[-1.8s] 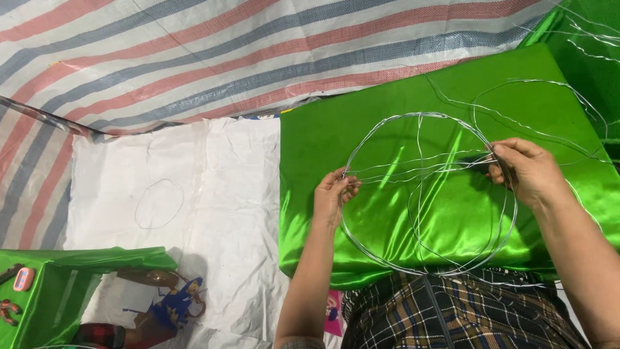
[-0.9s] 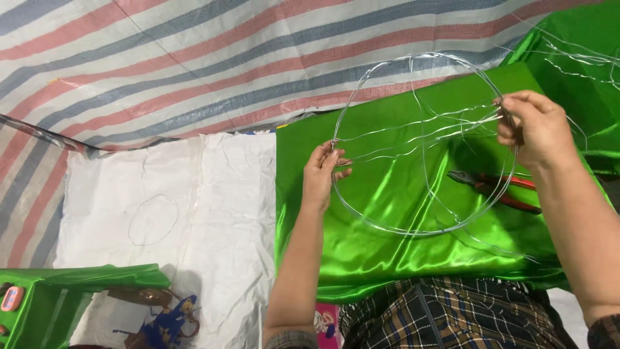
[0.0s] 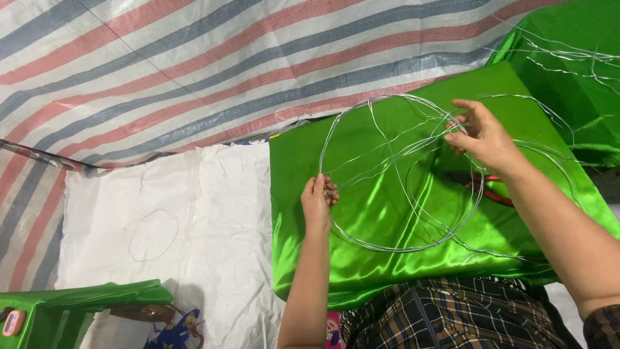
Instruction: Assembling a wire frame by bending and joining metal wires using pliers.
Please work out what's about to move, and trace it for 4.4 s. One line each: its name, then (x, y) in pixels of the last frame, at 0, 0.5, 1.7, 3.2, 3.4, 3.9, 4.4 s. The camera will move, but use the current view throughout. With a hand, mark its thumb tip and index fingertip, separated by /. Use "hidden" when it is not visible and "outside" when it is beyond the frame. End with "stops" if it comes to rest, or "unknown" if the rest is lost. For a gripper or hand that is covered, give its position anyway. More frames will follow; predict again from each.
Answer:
circular wire frame with cross wires: (401, 173) (403, 179) (398, 192) (391, 208) (391, 210) (378, 195) (378, 193)
left hand: (321, 178)/(329, 180) (321, 184)/(329, 190) (310, 203)/(318, 208) (299, 206)/(304, 215) (308, 205)/(313, 212) (296, 199)/(302, 206) (288, 194)/(295, 201)
right hand: (448, 137)/(455, 104) (445, 149)/(454, 110) (439, 157)/(446, 137) (471, 180)/(463, 180) (456, 175)/(472, 170) (539, 92)/(549, 101) (458, 130)/(428, 158)

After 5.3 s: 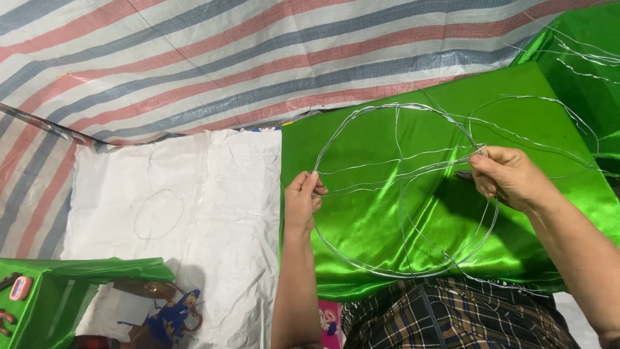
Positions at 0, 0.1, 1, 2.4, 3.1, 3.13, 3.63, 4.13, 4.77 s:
circular wire frame with cross wires: (406, 189) (406, 191) (422, 195) (412, 211) (417, 202) (417, 202) (423, 198) stops
left hand: (316, 177)/(319, 183) (318, 175)/(321, 183) (370, 170)/(347, 154) (345, 171)/(323, 163) (336, 218)/(336, 204) (337, 216)/(335, 204) (331, 198)/(328, 188) (327, 193)/(336, 191) (328, 197)/(337, 197)
right hand: (472, 160)/(486, 177) (477, 155)/(462, 159) (461, 168)/(459, 170) (467, 175)/(460, 152) (484, 158)/(484, 168) (485, 158)/(485, 167) (494, 156)/(492, 162) (498, 152)/(487, 155) (484, 147)/(474, 148)

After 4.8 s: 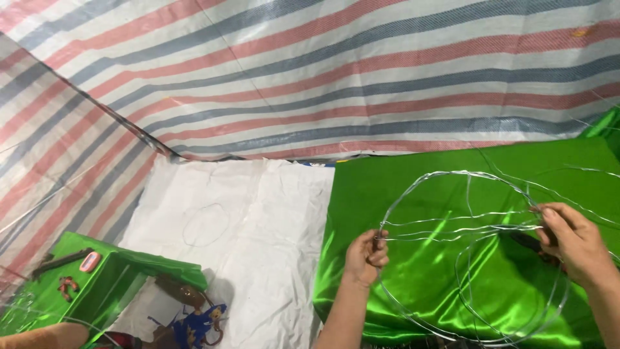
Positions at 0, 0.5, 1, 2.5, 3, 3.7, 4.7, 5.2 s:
circular wire frame with cross wires: (473, 256) (462, 250) (474, 238) (482, 234) (485, 233) (482, 234) (475, 240) (477, 239)
left hand: (375, 233)/(384, 234) (378, 240)/(390, 230) (373, 225)/(380, 218) (380, 221)/(385, 216) (383, 220)/(384, 219) (384, 224)/(381, 224) (382, 227)/(384, 225) (384, 227)/(387, 226)

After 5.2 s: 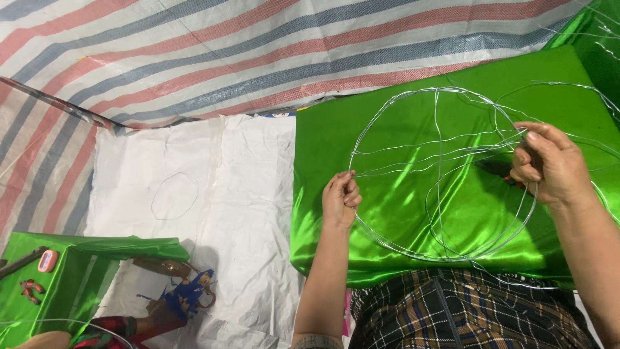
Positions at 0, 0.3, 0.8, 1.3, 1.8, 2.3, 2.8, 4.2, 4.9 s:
circular wire frame with cross wires: (443, 174) (447, 175) (441, 183) (442, 183) (441, 188) (442, 187) (441, 188) stops
left hand: (349, 175)/(352, 174) (350, 175)/(355, 174) (354, 162)/(362, 160) (358, 166)/(359, 167) (357, 170)/(359, 169) (356, 172)/(358, 170) (356, 172)/(357, 171) (357, 178)/(359, 175) (358, 185)/(366, 185)
right hand: (526, 135)/(517, 125) (526, 138)/(518, 131) (522, 146)/(511, 151) (526, 143)/(516, 153) (527, 144)/(517, 162) (524, 144)/(512, 143) (514, 148)/(514, 155) (515, 153)/(519, 162) (509, 156)/(501, 149)

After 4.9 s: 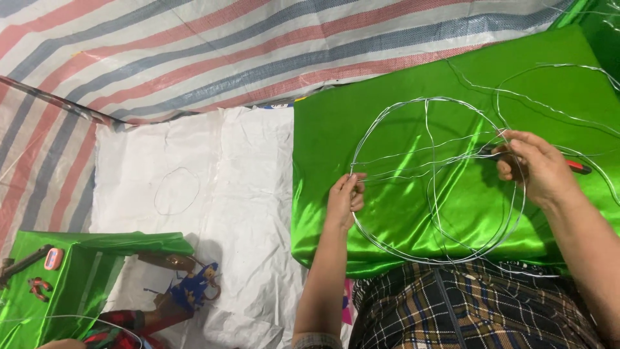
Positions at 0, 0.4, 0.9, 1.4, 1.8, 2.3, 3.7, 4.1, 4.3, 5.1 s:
circular wire frame with cross wires: (438, 180) (439, 181) (436, 186) (430, 181) (428, 160) (424, 130) (420, 132) (422, 135) stops
left hand: (357, 177)/(365, 176) (355, 181)/(361, 180) (352, 187)/(356, 186) (346, 186)/(348, 183) (344, 167)/(344, 164) (347, 140)/(347, 137) stops
right hand: (512, 143)/(504, 135) (512, 137)/(504, 136) (514, 146)/(505, 146) (502, 145)/(493, 127) (502, 115)/(496, 109) (490, 87)/(494, 90) (487, 96)/(496, 100) (490, 95)/(501, 98) (492, 92)/(492, 86) (494, 97)/(498, 90)

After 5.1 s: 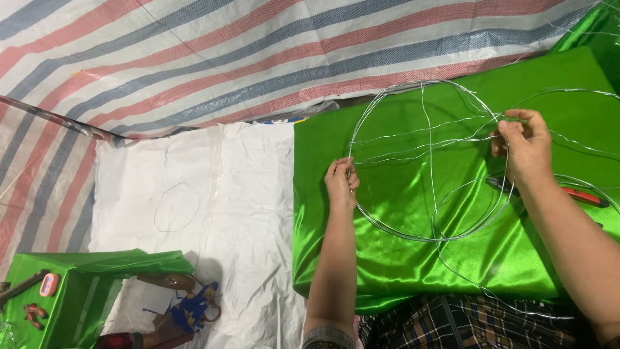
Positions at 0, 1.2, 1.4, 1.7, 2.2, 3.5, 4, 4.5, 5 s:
circular wire frame with cross wires: (432, 160) (432, 163) (431, 162) (432, 159) (432, 160) (430, 162) (430, 160) (422, 156) (406, 155)
left hand: (350, 163)/(350, 161) (354, 166)/(352, 160) (352, 165)/(352, 160) (348, 164)/(348, 159) (350, 162)/(348, 157) (347, 159)/(348, 156) (347, 158)/(347, 155) (344, 157)/(344, 155) (334, 159)/(334, 158)
right hand: (503, 123)/(507, 116) (500, 124)/(504, 125) (501, 125)/(505, 125) (501, 122)/(509, 123) (500, 124)/(509, 125) (503, 123)/(498, 112) (510, 120)/(506, 107) (507, 122)/(508, 106) (587, 151)/(594, 132)

